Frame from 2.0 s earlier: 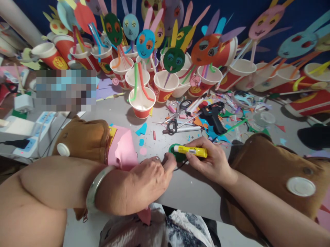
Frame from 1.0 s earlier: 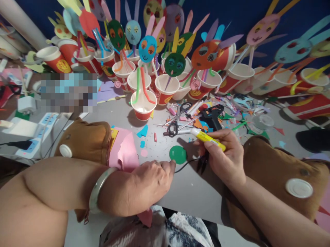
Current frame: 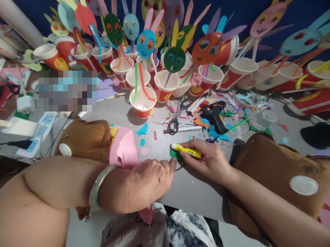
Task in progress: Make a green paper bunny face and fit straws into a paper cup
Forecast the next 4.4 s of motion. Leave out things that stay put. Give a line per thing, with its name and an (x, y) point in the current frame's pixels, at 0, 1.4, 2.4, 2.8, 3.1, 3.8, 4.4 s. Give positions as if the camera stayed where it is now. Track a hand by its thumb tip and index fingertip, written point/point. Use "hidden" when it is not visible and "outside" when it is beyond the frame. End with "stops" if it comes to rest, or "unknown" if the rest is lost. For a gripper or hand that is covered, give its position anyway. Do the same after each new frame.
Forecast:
yellow glue stick: (187, 150) (198, 153) (190, 152) (206, 144) (202, 153) (188, 151) (206, 140)
left hand: (153, 214)/(171, 161) (152, 206)/(172, 161) (152, 203)/(172, 160) (153, 209)/(172, 160) (153, 207)/(173, 161) (157, 199)/(171, 161) (155, 203)/(172, 162)
right hand: (183, 152)/(181, 150) (192, 154)/(193, 154) (185, 153)/(185, 153) (196, 143)/(200, 143) (194, 154)/(197, 154) (184, 154)/(183, 152) (198, 140)/(200, 134)

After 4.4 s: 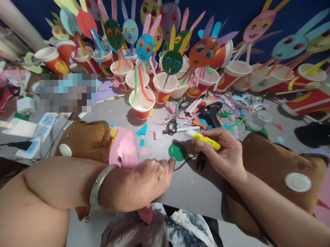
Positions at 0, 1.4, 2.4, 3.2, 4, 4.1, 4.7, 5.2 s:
yellow glue stick: (204, 139) (187, 153) (192, 150) (193, 147) (191, 149) (189, 150) stops
left hand: (155, 203)/(172, 162) (150, 217)/(171, 159) (149, 211)/(171, 159) (148, 214)/(171, 158) (152, 212)/(171, 158) (153, 213)/(171, 159) (151, 215)/(171, 159) (148, 217)/(171, 158)
right hand: (196, 140)/(198, 134) (182, 153)/(182, 153) (183, 150)/(186, 149) (185, 147)/(188, 146) (186, 151)/(185, 148) (184, 151)/(184, 149) stops

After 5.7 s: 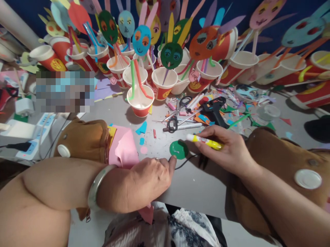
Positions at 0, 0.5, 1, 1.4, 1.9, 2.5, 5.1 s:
yellow glue stick: (204, 142) (199, 150) (190, 150) (188, 152) (189, 151) (209, 135) hidden
left hand: (149, 216)/(173, 157) (148, 217)/(170, 157) (151, 210)/(164, 163) (148, 208)/(169, 158) (155, 193)/(168, 158) (154, 203)/(167, 161) (160, 173)/(172, 159)
right hand: (194, 141)/(199, 139) (191, 150)/(193, 151) (184, 151)/(185, 150) (183, 152)/(185, 152) (182, 151)/(184, 151) (201, 134)/(203, 123) (145, 136)/(142, 138)

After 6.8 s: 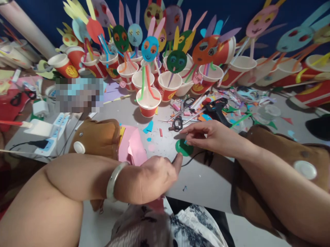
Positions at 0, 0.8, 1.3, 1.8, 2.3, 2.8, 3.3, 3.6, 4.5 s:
small blue paper circle: (185, 141) (181, 145) stops
left hand: (163, 175)/(179, 156) (163, 175)/(180, 155) (166, 166)/(168, 158) (167, 167)/(175, 153) (167, 167)/(173, 153) (167, 168)/(174, 152) (165, 174)/(179, 156) stops
right hand: (184, 140)/(180, 135) (180, 141)/(175, 138) (180, 142)/(174, 137) (180, 143)/(174, 138) (181, 142)/(174, 137) (185, 145)/(178, 142) (183, 149)/(183, 152) (180, 144)/(180, 148) (183, 143)/(186, 147)

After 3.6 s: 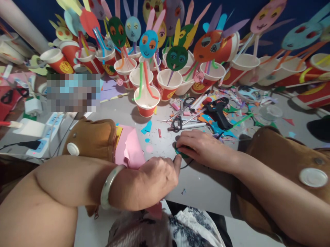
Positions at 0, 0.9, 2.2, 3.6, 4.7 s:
left hand: (164, 174)/(177, 156) (163, 176)/(178, 156) (161, 196)/(177, 155) (163, 186)/(178, 155) (158, 192)/(174, 158)
right hand: (179, 145)/(179, 150) (182, 144)/(185, 149) (183, 141)/(175, 139) (203, 159)/(184, 152) (203, 159)/(180, 147)

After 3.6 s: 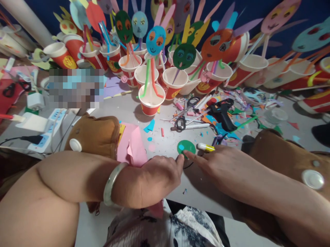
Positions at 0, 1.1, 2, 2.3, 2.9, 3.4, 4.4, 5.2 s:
green paper oval: (186, 148) (186, 148) hidden hidden hidden (185, 149) (181, 148) (179, 148)
small blue paper circle: (150, 139) (150, 139) (150, 139) (150, 139) (171, 141) (195, 142) (191, 146) (187, 148)
left hand: (165, 185)/(181, 155) (159, 191)/(176, 158) (160, 182)/(177, 157) (168, 168)/(175, 160) (168, 167)/(178, 156) (161, 178)/(179, 156) (163, 176)/(175, 161) (168, 183)/(177, 160)
right hand: (206, 160)/(187, 152) (205, 160)/(182, 147) (181, 149)/(181, 152) (155, 139)/(152, 139) (159, 135)/(159, 136) (194, 143)/(195, 140) (195, 147)/(191, 147) (188, 148)/(186, 143)

